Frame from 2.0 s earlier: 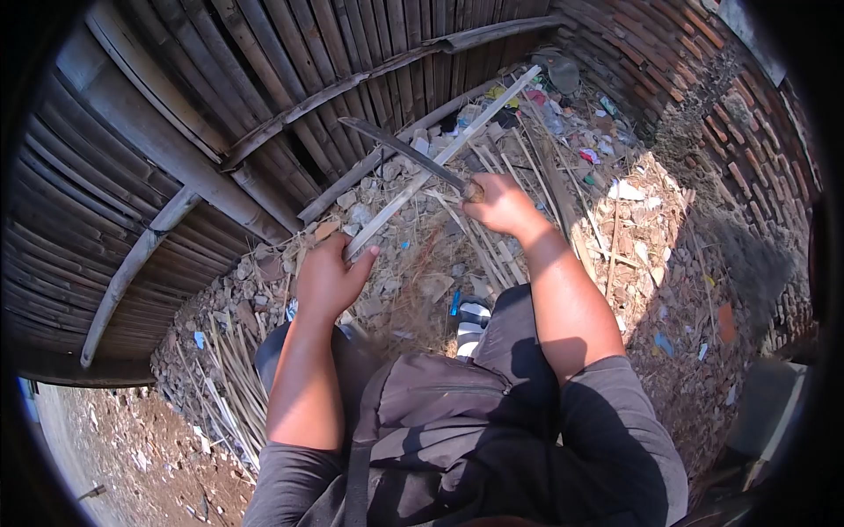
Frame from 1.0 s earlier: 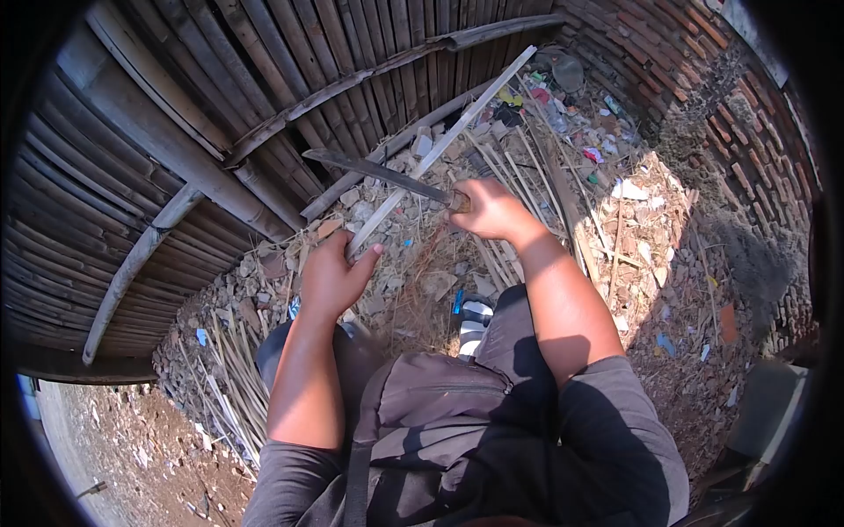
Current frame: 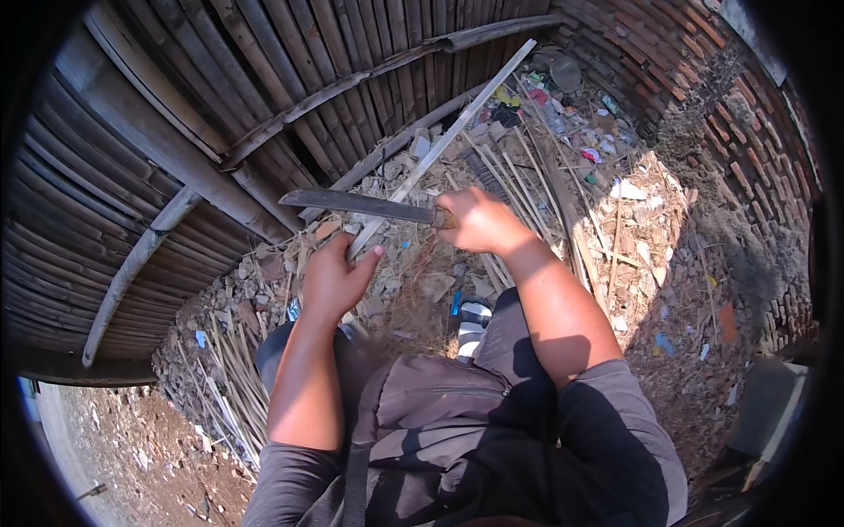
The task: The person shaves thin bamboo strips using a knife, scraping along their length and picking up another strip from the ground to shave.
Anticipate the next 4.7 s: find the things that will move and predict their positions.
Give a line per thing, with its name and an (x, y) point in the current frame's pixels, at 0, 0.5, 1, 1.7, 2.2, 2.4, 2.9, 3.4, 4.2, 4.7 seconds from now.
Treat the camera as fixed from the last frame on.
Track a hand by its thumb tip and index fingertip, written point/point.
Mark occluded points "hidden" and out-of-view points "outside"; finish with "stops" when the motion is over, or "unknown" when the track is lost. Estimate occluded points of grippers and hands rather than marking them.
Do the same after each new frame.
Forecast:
long knife with wooden handle: (372, 207) (380, 190) (402, 166) (382, 199) (380, 202) (381, 206) (382, 210) (384, 214) (386, 218) (382, 222)
shorter pale bamboo strip: (440, 145) (435, 137) (435, 143) (437, 152) (437, 155) (436, 162) (434, 170) (434, 174) (435, 179) (438, 190)
left hand: (380, 250)/(357, 248) (380, 249)/(356, 250) (380, 251)/(357, 250) (378, 253)/(354, 251) (377, 253)/(352, 250) (375, 255)/(350, 249) (375, 257)/(348, 251) (376, 259)/(350, 255) (378, 263)/(350, 260) (382, 268)/(354, 265)
right hand: (441, 231)/(444, 205) (445, 227)/(446, 195) (456, 215)/(461, 184) (448, 228)/(450, 213) (446, 234)/(446, 215) (445, 234)/(445, 214) (446, 239)/(442, 218) (446, 241)/(442, 216) (447, 245)/(441, 216) (444, 248)/(440, 220)

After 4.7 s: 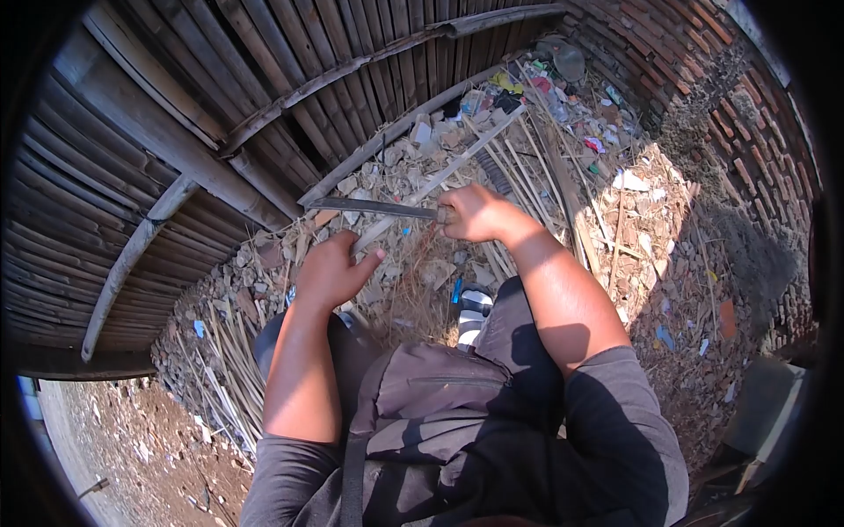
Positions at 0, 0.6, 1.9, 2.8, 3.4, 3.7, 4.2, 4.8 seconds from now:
long knife with wooden handle: (382, 208) (385, 215) (377, 191) (380, 175) (384, 158) (376, 140) (332, 154) (327, 188)
shorter pale bamboo strip: (440, 175) (452, 195) (454, 143) (446, 121) (434, 103) (414, 107) (362, 126) (373, 135)
left hand: (382, 255)/(353, 251) (393, 263)/(363, 260) (385, 243)/(360, 231) (391, 235)/(369, 227) (383, 235)/(361, 225) (365, 247)/(342, 231) (348, 252)/(318, 238) (349, 255)/(320, 239)
right hand: (446, 235)/(442, 206) (443, 239)/(443, 214) (447, 217)/(446, 188) (455, 210)/(455, 182) (463, 208)/(468, 187) (459, 207)/(464, 184) (424, 221)/(435, 197) (421, 219)/(430, 199)

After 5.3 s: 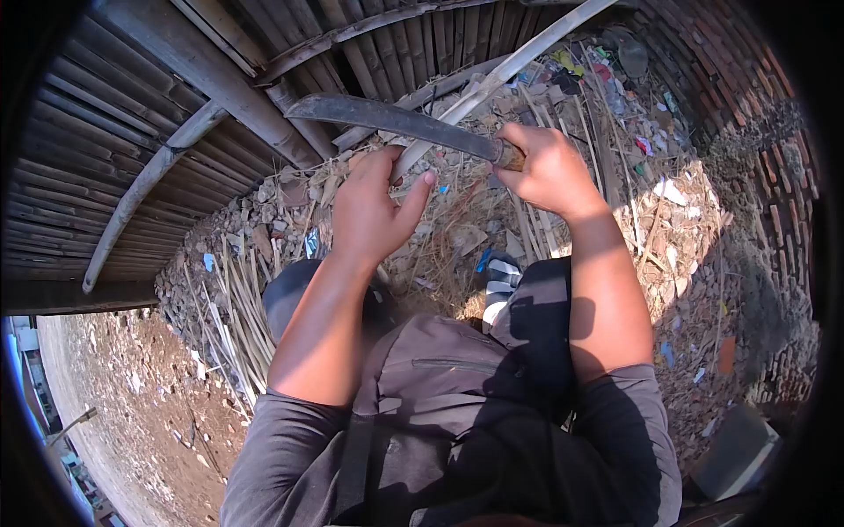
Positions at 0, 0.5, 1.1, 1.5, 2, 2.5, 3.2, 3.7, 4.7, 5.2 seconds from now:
long knife with wooden handle: (413, 125) (417, 137) (647, 112) (660, 128) (611, 265) (609, 255) (609, 285) (675, 312) (552, 368) (699, 241)
shorter pale bamboo strip: (498, 76) (505, 81) (249, 282) hidden hidden hidden hidden hidden hidden hidden
long thin bamboo strip: hidden hidden hidden hidden (634, 199) (634, 199) (642, 202) (674, 199) (495, 196) (440, 203)
left hand: (427, 175)/(399, 151) (415, 194)/(391, 179) (258, 382)/(254, 390) (308, 397)/(309, 402) (276, 351)/(276, 354) (284, 362)/(284, 362) (264, 228)/(266, 222) (431, 158)/(420, 139) (471, 261)/(490, 203) (425, 239)/(402, 221)
right hand: (500, 167)/(504, 139) (507, 177)/(513, 153) (610, 119)/(614, 124) (632, 129)/(642, 135) (602, 310)/(608, 303) (608, 292)/(614, 287) (606, 340)/(610, 340) (661, 363)/(670, 359) (615, 412)/(616, 387) (727, 323)/(747, 312)

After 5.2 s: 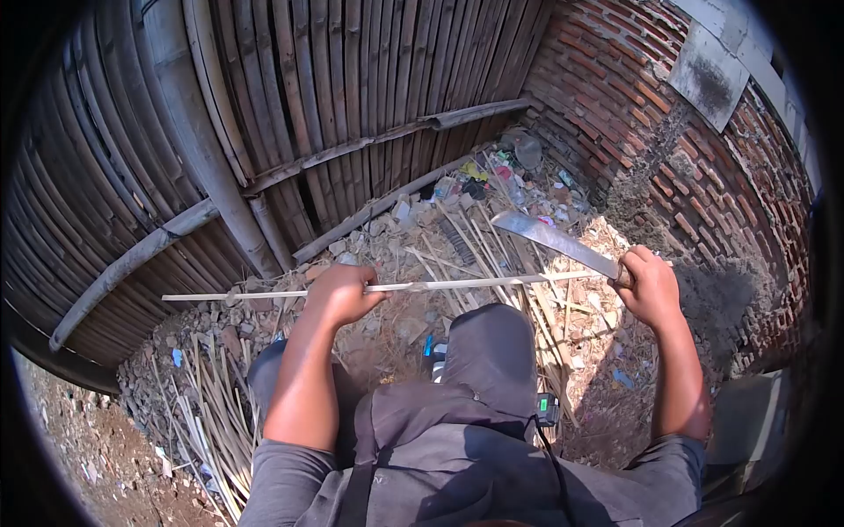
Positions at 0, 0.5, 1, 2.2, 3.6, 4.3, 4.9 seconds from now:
long knife with wooden handle: (567, 245) (370, 226) (368, 240) (438, 173) (406, 205) (375, 246) (365, 247)
long thin bamboo strip: (389, 287) (340, 252) (380, 248) (372, 250) (376, 251) (379, 261) (385, 250)
left hand: (387, 294)/(369, 288) (333, 257)/(314, 272) (359, 262)/(342, 279) (351, 263)/(334, 282) (364, 262)/(352, 279) (365, 273)/(349, 279) (369, 268)/(353, 274)
right hand: (615, 283)/(625, 267) (421, 252)/(426, 233) (425, 264)/(426, 243) (456, 228)/(461, 215) (441, 246)/(445, 231) (430, 264)/(429, 246) (424, 267)/(425, 250)

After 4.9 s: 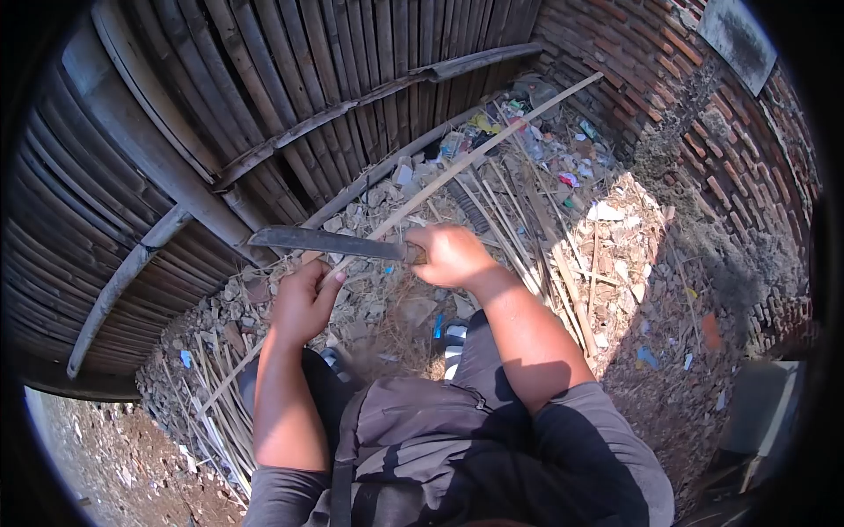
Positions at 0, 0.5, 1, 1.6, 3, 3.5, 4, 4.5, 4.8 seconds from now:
long knife with wooden handle: (340, 244) (353, 229) (389, 183) (411, 165) (426, 150) (445, 146) (371, 203) (345, 239) (412, 169)
right hand: (414, 263)/(415, 240) (419, 260)/(420, 236) (436, 237)/(439, 212) (443, 224)/(455, 201) (446, 216)/(455, 196) (455, 210)/(466, 194) (423, 247)/(432, 226) (410, 263)/(410, 237) (443, 223)/(454, 199)

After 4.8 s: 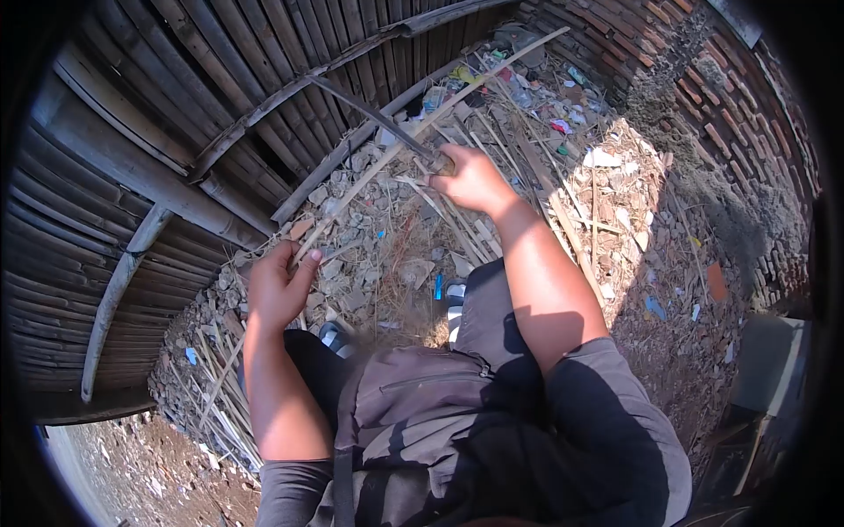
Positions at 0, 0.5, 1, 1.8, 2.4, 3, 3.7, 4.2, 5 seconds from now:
long knife with wooden handle: (388, 125) (330, 209) (392, 114) (390, 115) (421, 94) (378, 125) (346, 172) (366, 135) (332, 191)
long thin bamboo strip: (350, 195) (348, 198) (341, 203) (346, 202) (343, 197) (351, 192) (353, 191) (354, 193) (365, 211)
left hand: (319, 253)/(304, 260) (323, 252)/(307, 256) (321, 252)/(304, 255) (324, 254)/(307, 259) (318, 253)/(302, 256) (320, 256)/(305, 261) (319, 255)/(306, 261) (325, 255)/(307, 261) (337, 264)/(321, 273)
right hand: (427, 179)/(438, 153) (398, 226)/(396, 199) (429, 182)/(437, 159) (431, 178)/(441, 151) (440, 164)/(451, 149) (427, 181)/(432, 153) (416, 206)/(414, 174) (413, 190)/(420, 162) (400, 219)/(401, 192)

